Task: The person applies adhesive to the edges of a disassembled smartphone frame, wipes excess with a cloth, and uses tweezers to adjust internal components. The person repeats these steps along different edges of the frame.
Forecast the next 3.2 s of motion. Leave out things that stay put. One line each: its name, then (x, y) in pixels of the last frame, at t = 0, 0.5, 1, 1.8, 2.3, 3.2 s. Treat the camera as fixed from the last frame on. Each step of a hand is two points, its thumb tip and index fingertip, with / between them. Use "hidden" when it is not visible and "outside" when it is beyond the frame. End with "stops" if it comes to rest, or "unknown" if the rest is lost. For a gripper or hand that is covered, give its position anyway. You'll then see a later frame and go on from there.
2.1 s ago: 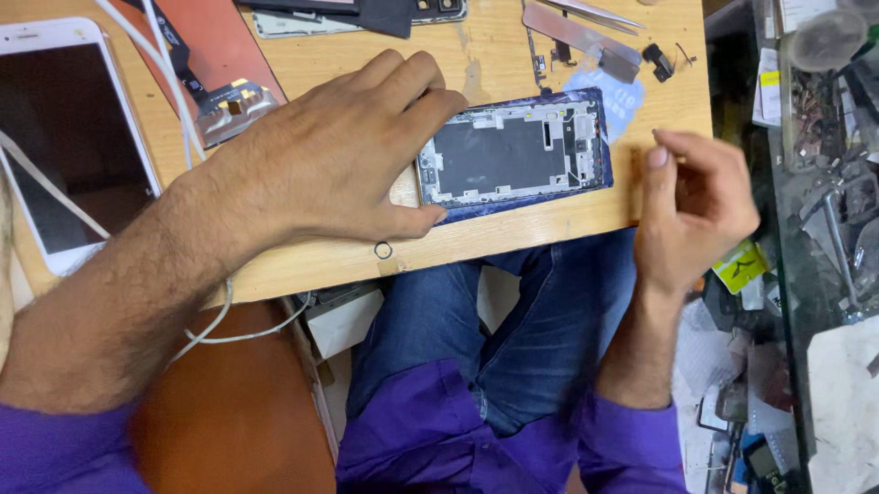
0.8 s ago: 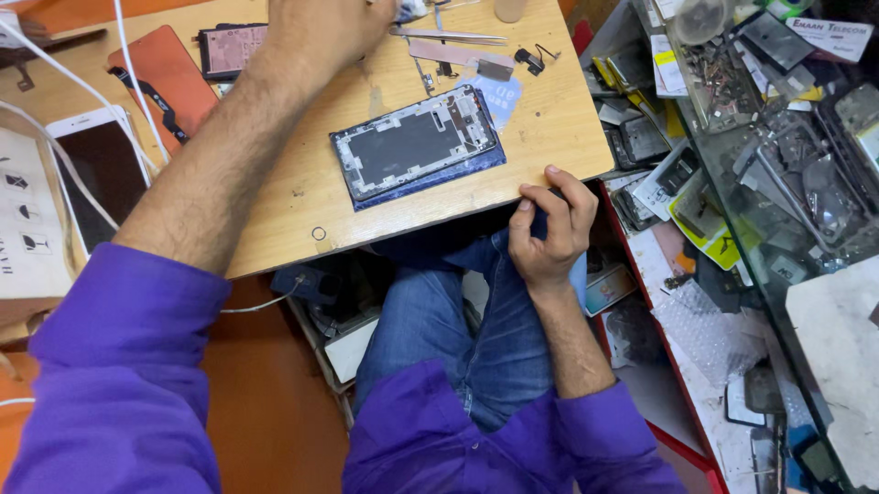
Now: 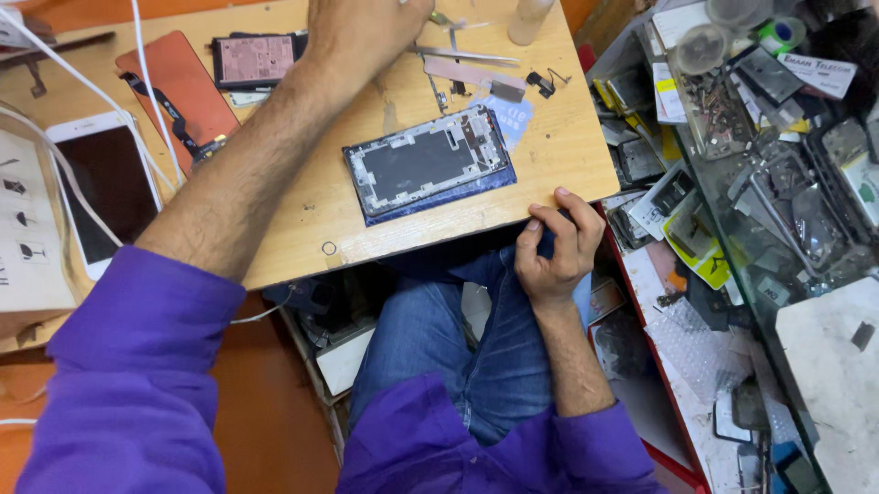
small white cloth: hidden (503, 260) (504, 273) (514, 268) (568, 175) (474, 168)
right hand: (536, 217)/(538, 206) (525, 268)/(518, 252) (531, 276)/(525, 281) (547, 267)/(532, 273) (572, 160)/(579, 165) (484, 172)/(476, 167)

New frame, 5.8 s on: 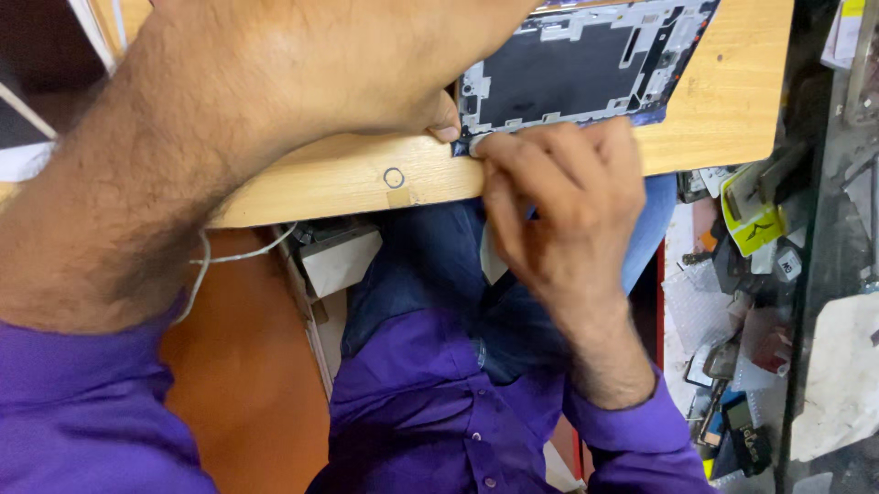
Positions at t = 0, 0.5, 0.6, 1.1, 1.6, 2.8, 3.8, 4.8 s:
disassembled smartphone frame: hidden hidden hidden (573, 63) (573, 78) (560, 75) (555, 107) (557, 95)
small white cloth: (479, 144) (519, 137) (468, 142) (545, 142) (610, 128) (754, 165) (680, 164) (679, 112)
right hand: (507, 155)/(498, 141) (514, 144)/(504, 141) (498, 167)/(488, 152) (556, 163)/(555, 148) (623, 151)/(624, 139) (786, 145)/(783, 143) (690, 122)/(699, 114) (693, 69)/(707, 77)

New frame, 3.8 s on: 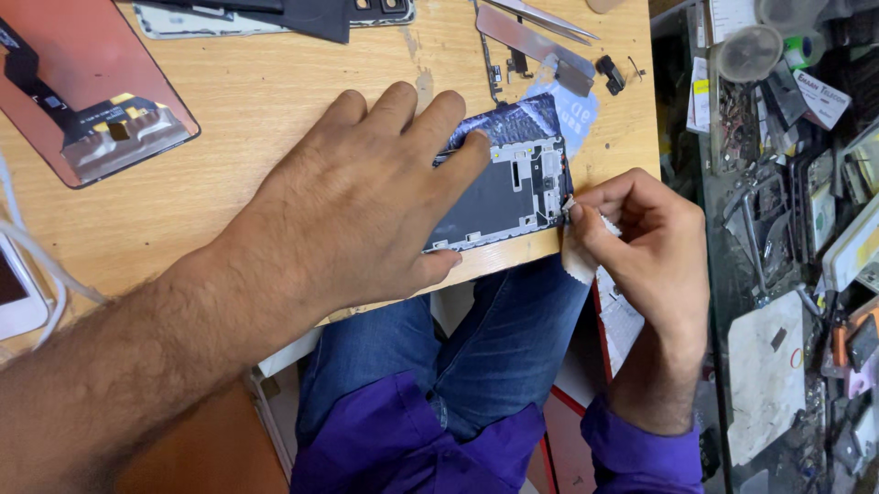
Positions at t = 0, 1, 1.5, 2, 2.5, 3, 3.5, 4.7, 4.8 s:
small white cloth: (581, 244) (570, 210) (574, 232) (570, 227) (568, 196) (562, 191) (572, 208) (721, 182) (878, 162)
left hand: (431, 253)/(451, 148) (435, 257)/(455, 159) (435, 252)/(438, 147) (432, 255)/(438, 158) (431, 259)/(436, 156) (431, 263)/(441, 157) (432, 257)/(435, 163) (435, 266)/(437, 144) (432, 268)/(434, 148)
right hand: (581, 211)/(586, 204) (572, 178)/(584, 183) (578, 191)/(589, 200) (564, 184)/(579, 188) (568, 159)/(584, 165) (564, 151)/(580, 155) (574, 165)/(590, 169) (770, 188)/(750, 172) (837, 171)/(813, 154)

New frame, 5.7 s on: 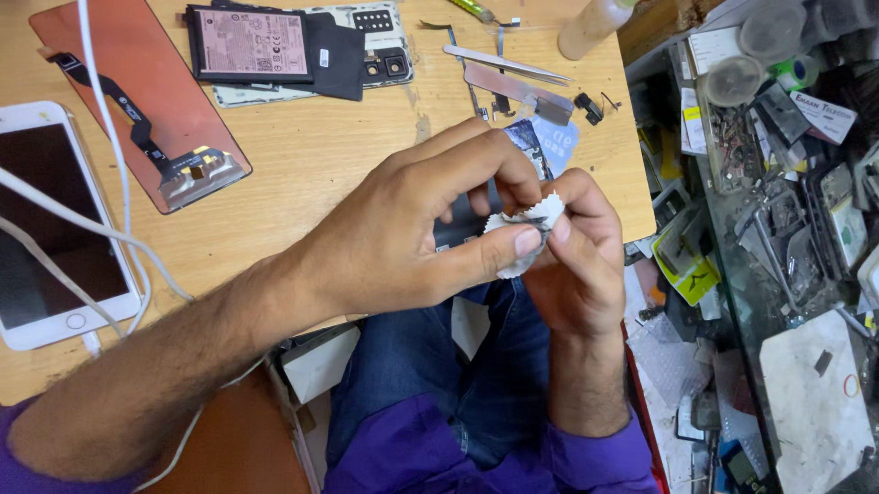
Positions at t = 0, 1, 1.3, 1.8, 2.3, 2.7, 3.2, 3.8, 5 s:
disassembled smartphone frame: (464, 220) (464, 220) (464, 220) (470, 198) (473, 194) (470, 195) (475, 193) (461, 205) (462, 200)
small white cloth: (526, 233) (528, 239) (548, 235) (618, 218) (590, 211) (577, 208) (579, 201) (566, 191) (566, 184)
left hand: (530, 247)/(518, 207) (516, 221)/(515, 209) (534, 216)/(532, 192) (476, 264)/(473, 130) (465, 260)/(457, 149) (462, 258)/(456, 149) (453, 253)/(451, 150) (455, 260)/(448, 161) (451, 260)/(443, 162)
right hand: (564, 223)/(549, 220) (551, 265)/(546, 243) (583, 256)/(575, 249) (627, 198)/(641, 201) (574, 206)/(578, 193) (562, 200)/(572, 191) (560, 191)/(571, 184) (551, 186)/(571, 184) (552, 175)/(566, 170)

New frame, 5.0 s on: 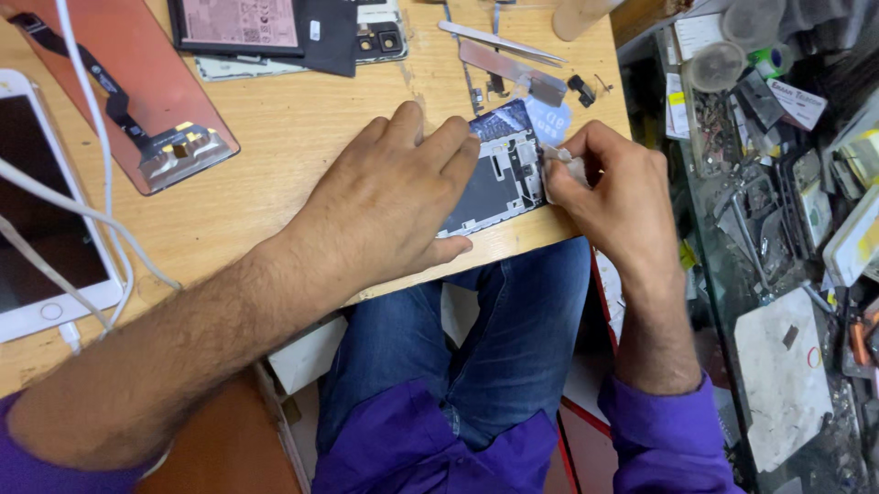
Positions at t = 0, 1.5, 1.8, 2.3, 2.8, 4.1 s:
disassembled smartphone frame: (470, 188) (477, 189) (470, 190) (442, 208) (474, 198) (477, 196)
small white cloth: (563, 172) (560, 129) (562, 131) stops
squeeze bottle with green nozzle: (581, 15) (581, 15) (581, 15) (581, 15) outside (620, 214)
small dark rectangular piece: (547, 92) (530, 95) (523, 81) (511, 56) (536, 41) (536, 41)
left hand: (458, 249)/(451, 149) (460, 243)/(451, 147) (477, 249)/(449, 133) (503, 219)/(450, 55) (478, 265)/(460, 140) (467, 256)/(461, 147)
right hand: (556, 163)/(569, 158) (569, 106)/(585, 93) (511, 94)/(523, 83) (551, 23)/(553, 6) outside (589, 208)/(623, 183)

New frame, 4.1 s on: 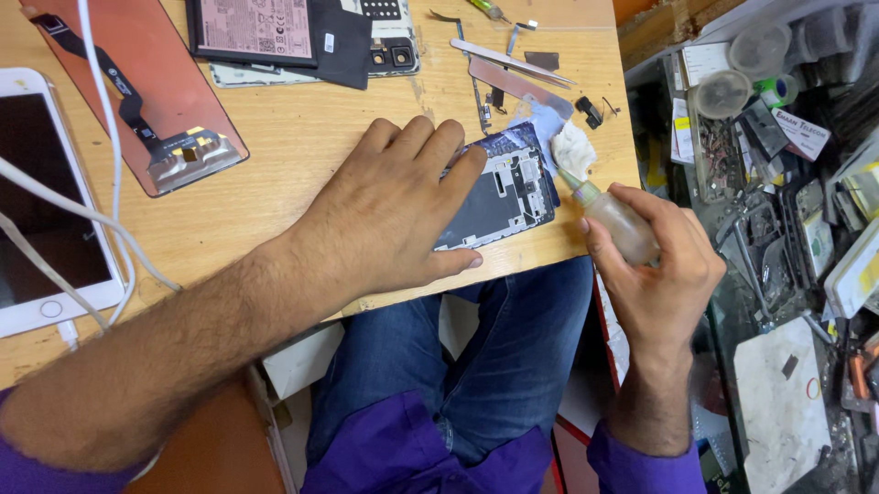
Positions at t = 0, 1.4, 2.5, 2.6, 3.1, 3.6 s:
disassembled smartphone frame: (478, 200) (479, 200) (494, 195) (495, 195) stops
squeeze bottle with green nozzle: (617, 224) (626, 233) (630, 258) (632, 261) (629, 277) (640, 291)
right hand: (588, 218)/(622, 195) (593, 229)/(628, 205) (599, 258)/(637, 228) (598, 261)/(638, 232) (598, 276)/(637, 251) (606, 286)/(648, 263)

